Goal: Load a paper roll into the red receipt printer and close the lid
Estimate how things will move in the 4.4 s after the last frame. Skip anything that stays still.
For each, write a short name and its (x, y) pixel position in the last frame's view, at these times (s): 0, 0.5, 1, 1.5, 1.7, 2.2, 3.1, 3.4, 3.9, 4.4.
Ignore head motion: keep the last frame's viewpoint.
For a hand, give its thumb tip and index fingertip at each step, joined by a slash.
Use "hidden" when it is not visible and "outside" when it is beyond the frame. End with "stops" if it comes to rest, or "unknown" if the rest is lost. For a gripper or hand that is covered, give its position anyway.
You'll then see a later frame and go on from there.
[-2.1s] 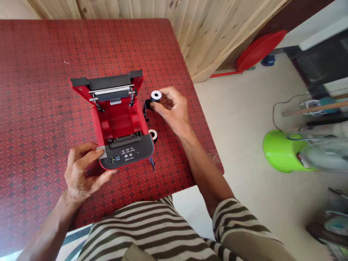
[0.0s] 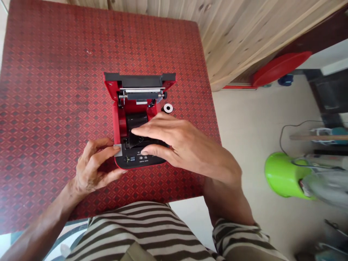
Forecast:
black paper roll with white ends: (137, 123) (140, 128) hidden hidden hidden hidden (134, 127) (131, 128) (171, 122) (167, 139)
red and black receipt printer's hinged lid: (140, 86) (140, 86) (141, 117) (141, 119) (139, 85) stops
left hand: (125, 166)/(119, 148) (137, 112)/(121, 48) (142, 174)/(142, 138) (141, 165)/(142, 140) (129, 162)/(124, 144) (128, 164)/(119, 154) (129, 165)/(118, 146) (129, 165)/(119, 146) (129, 164)/(119, 147) (126, 163)/(117, 144)
right hand: (140, 145)/(130, 139) (144, 146)/(144, 150) (150, 153)/(140, 151) (182, 127)/(175, 126) (169, 128)/(166, 125) (170, 127)/(165, 127) (138, 121)/(132, 124) (134, 118)/(127, 120) (166, 131)/(165, 118) (163, 147)/(164, 134)

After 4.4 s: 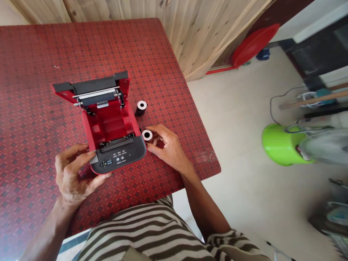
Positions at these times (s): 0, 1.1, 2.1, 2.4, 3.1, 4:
black paper roll with white ends: (141, 108) (107, 132) (106, 134) (105, 134) hidden hidden
red and black receipt printer's hinged lid: (94, 91) (94, 91) (94, 91) (94, 91) (109, 120) (97, 93)
left hand: (110, 168)/(92, 152) (112, 171)/(93, 152) (100, 180)/(78, 147) (68, 120)/(61, 70) (120, 168)/(110, 141) (108, 168)/(97, 161)
right hand: (145, 145)/(144, 132) (115, 128)/(111, 133) (112, 146)/(114, 150) (113, 143)/(116, 149) (125, 148)/(119, 151) (150, 119)/(147, 121)

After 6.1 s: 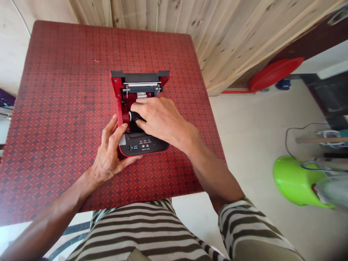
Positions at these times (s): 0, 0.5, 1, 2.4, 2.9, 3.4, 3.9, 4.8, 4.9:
black paper roll with white ends: (135, 117) (134, 121) (132, 117) (166, 105) stops
black paper roll with white ends: hidden hidden hidden (165, 135) (199, 125) (137, 121) (138, 121) (139, 122) (140, 126)
red and black receipt printer's hinged lid: (140, 83) (140, 83) (140, 83) (140, 83) (140, 83) (140, 83) (140, 83) (143, 90) (144, 99)
left hand: (140, 157)/(125, 124) (138, 155)/(127, 126) (135, 156)/(125, 127) (135, 153)/(127, 125) (135, 154)/(123, 124) (133, 155)/(123, 126) (134, 155)/(123, 124) (135, 110)/(130, 68) (139, 131)/(135, 88)
right hand: (140, 115)/(133, 114) (134, 110)/(129, 113) (136, 112)/(132, 117) (168, 140)/(169, 125) (186, 133)/(179, 109) (143, 115)/(137, 120) (143, 121)/(132, 121) (148, 137)/(144, 139) (151, 138)/(144, 138)

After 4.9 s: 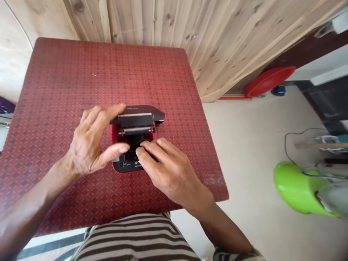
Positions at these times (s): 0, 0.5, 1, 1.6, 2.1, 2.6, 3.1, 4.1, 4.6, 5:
black paper roll with white ends: (160, 121) (160, 121) (160, 121) (160, 121) (160, 121) (160, 121) (160, 120) (160, 119) (186, 118) (130, 134)
black paper roll with white ends: (134, 141) hidden hidden hidden (135, 135) (129, 135) (139, 132) (163, 143) (163, 143) hidden
red and black receipt printer's hinged lid: (138, 115) (134, 125) (133, 125) (134, 124) (136, 114) (133, 102) stops
left hand: (130, 151)/(127, 109) (136, 176)/(135, 143) (134, 171)/(128, 142) (125, 172)/(118, 154) (126, 169)/(116, 154) (125, 169)/(116, 154) (125, 168)/(116, 153) (125, 168)/(116, 152) (125, 168)/(119, 153) (125, 172)/(117, 153)
right hand: (143, 155)/(137, 154) (140, 159)/(138, 152) (167, 134)/(161, 134) (160, 134)/(156, 136) (167, 132)/(163, 133) (132, 130)/(127, 131) (145, 135)/(137, 128) (160, 126)/(157, 115) (173, 131)/(173, 109) (136, 133)/(133, 136)

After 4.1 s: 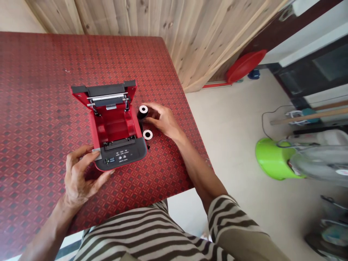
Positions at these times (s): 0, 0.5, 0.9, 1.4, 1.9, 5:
black paper roll with white ends: (142, 112) (159, 104) (112, 130) (116, 131) (112, 133) hidden
right hand: (144, 119)/(140, 108) (150, 121)/(148, 99) (118, 129)/(115, 132) (122, 126)/(117, 129) (114, 149)/(111, 149) unknown

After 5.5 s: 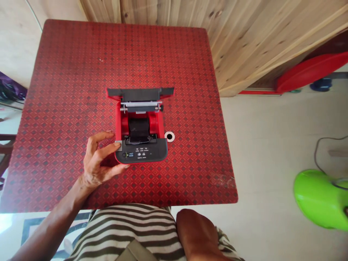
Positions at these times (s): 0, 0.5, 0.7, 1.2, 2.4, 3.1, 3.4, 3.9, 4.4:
black paper roll with white ends: (139, 128) (139, 128) (133, 127) (133, 123) (170, 111) stops
black paper roll with white ends: (169, 137) hidden hidden hidden (171, 137) (132, 126) (131, 127) (127, 123) (133, 122)

